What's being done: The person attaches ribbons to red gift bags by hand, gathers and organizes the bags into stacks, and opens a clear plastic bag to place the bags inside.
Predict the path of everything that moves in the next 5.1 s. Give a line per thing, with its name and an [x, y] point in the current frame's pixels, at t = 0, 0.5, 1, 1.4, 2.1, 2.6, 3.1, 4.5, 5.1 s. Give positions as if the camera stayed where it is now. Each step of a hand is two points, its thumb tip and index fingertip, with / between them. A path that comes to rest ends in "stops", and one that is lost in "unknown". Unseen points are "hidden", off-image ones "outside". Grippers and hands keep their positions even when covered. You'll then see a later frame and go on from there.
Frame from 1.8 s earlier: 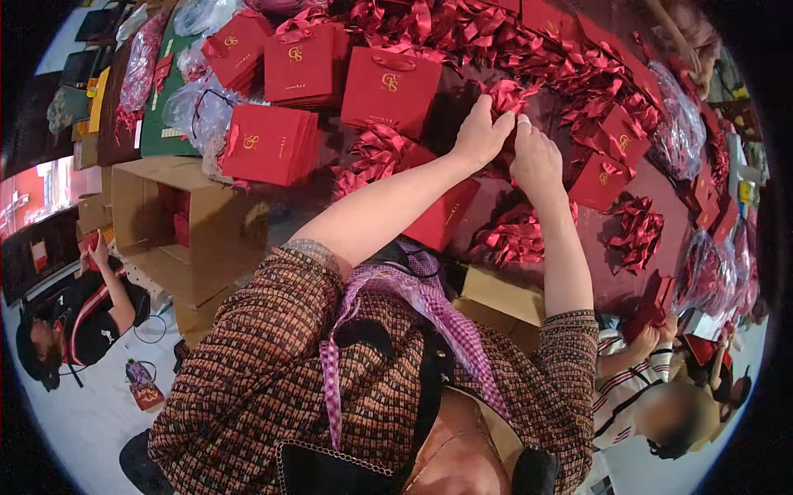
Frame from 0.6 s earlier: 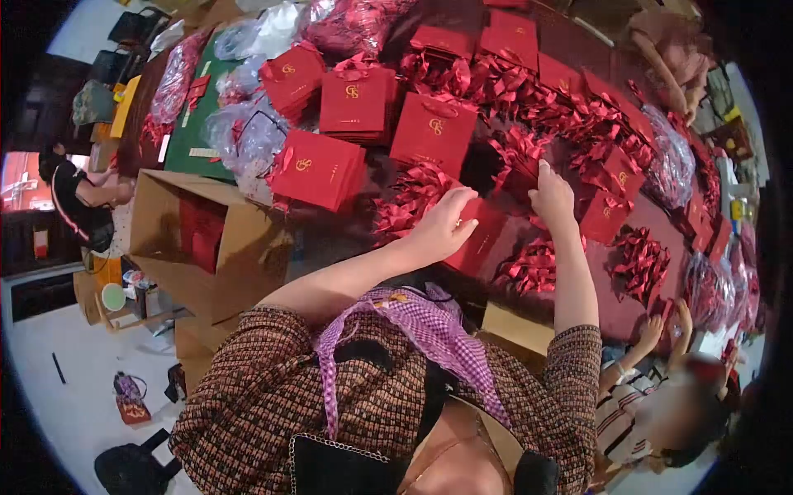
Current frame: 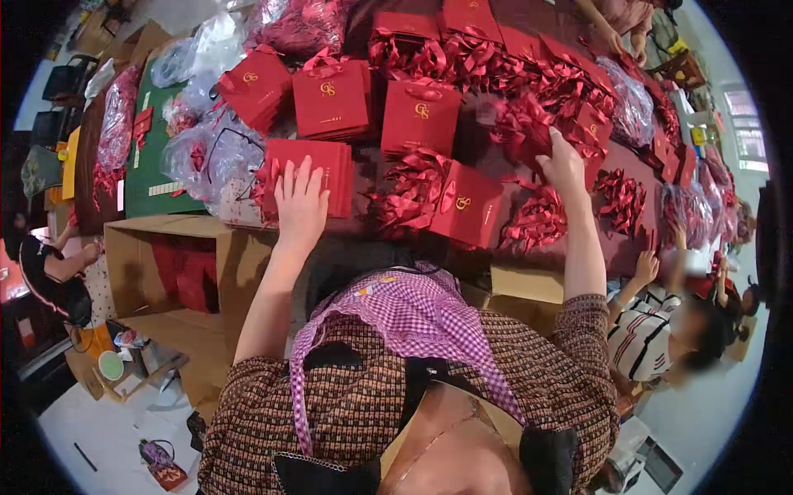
stack of red gift bags with ribbon handles: [530, 134] [535, 152] [512, 201] [519, 218] [537, 242] [490, 225] [470, 213] [421, 233] [451, 279]
left hand: [326, 193]/[318, 170] [331, 204]/[323, 181] [332, 202]/[324, 180] [385, 223]/[391, 210] [464, 239]/[466, 214] [460, 202]/[462, 178] [453, 192]/[444, 164] [395, 213]/[389, 168] [423, 278]/[429, 224]
right hand: [541, 156]/[553, 128] [543, 183]/[565, 160] [529, 215]/[529, 201] [535, 243]/[524, 227] [555, 268]/[551, 246] [503, 243]/[489, 221] [484, 243]/[469, 222] [535, 261]/[539, 244] [469, 316]/[487, 219]

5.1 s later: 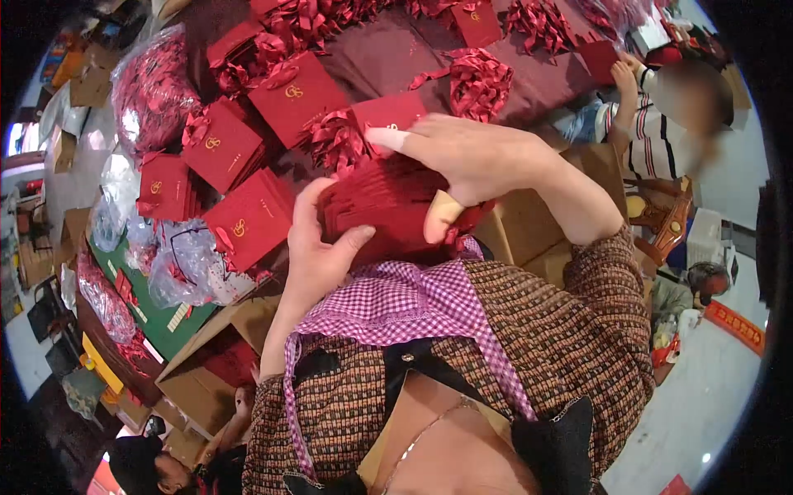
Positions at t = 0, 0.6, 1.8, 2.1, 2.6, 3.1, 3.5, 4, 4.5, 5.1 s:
stack of red gift bags with ribbon handles: [394, 210] [401, 203] [385, 135] [382, 128] [346, 147] [362, 140] [372, 139] [371, 141] [373, 139] [377, 138]
clear plastic bag: hidden hidden hidden hidden hidden [123, 195] [123, 195] [123, 195] [123, 195] [142, 181]
left hand: [371, 229]/[336, 180] [382, 204]/[353, 162] [398, 163]/[380, 125] [396, 161]/[376, 128] [299, 155]/[291, 146] [135, 232]/[139, 231] [139, 197]/[143, 207] [137, 223]/[140, 226] [125, 223]/[122, 221] [140, 171]/[143, 173]
right hand: [439, 231]/[381, 132] [432, 207]/[408, 157] [393, 120]/[370, 102] [354, 119]/[342, 101] [360, 135]/[346, 119] [353, 137]/[341, 121] [360, 135]/[348, 119] stops

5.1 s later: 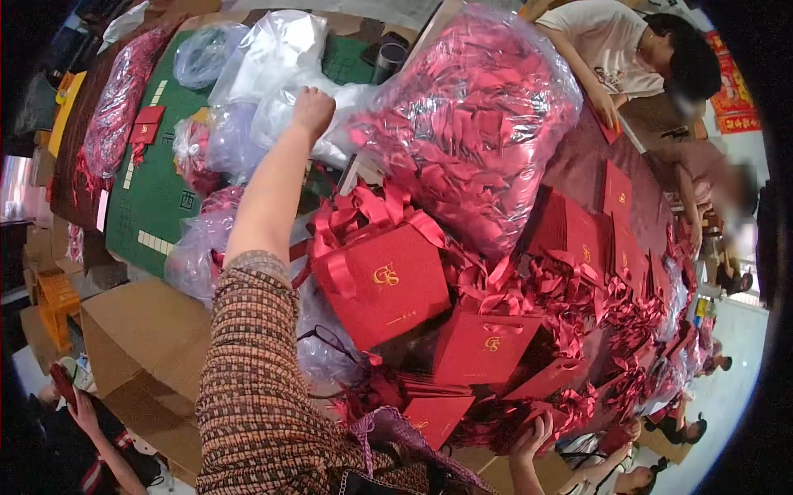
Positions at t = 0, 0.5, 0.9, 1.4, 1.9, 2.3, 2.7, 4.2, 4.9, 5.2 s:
stack of red gift bags with ribbon handles: [527, 427] [524, 424] [519, 418] [521, 415] [531, 418] [540, 419] [532, 408] stops
clear plastic bag: [316, 124] [292, 119] [235, 142] hidden [567, 494] [550, 458] [523, 450] [488, 438] stops
left hand: [325, 106]/[322, 110] [260, 77]/[255, 80] [146, 58]/[151, 60] unknown
right hand: [531, 429]/[540, 418] [532, 430]/[541, 418] [532, 430]/[541, 420] [533, 434]/[545, 428] [533, 443]/[554, 434] [515, 473]/[556, 435] [541, 438]/[539, 431] [543, 433]/[542, 426] [545, 433]/[548, 424] [549, 437]/[548, 428]

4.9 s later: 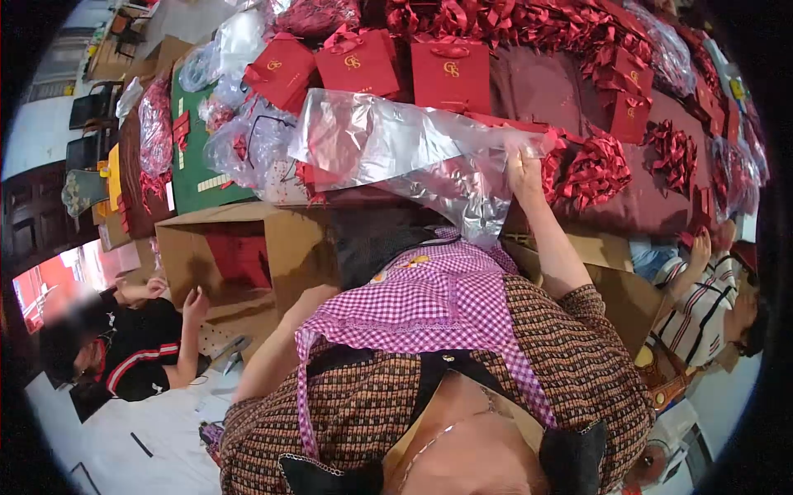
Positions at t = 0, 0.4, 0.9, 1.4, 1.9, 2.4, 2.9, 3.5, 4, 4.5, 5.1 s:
clear plastic bag: [415, 155] [412, 153] [426, 158] [418, 150] [414, 147] [416, 148] [417, 150] [417, 153] [427, 151] [419, 144] [320, 150]
left hand: [301, 300]/[299, 298] [202, 331]/[202, 328] [229, 290]/[236, 274] [320, 205]/[305, 169] [276, 127]/[281, 115] [308, 136]/[328, 119] [311, 154]/[328, 132] [305, 127]/[308, 123] [297, 102]/[307, 98] [278, 105]/[280, 103] [291, 42]/[287, 45]

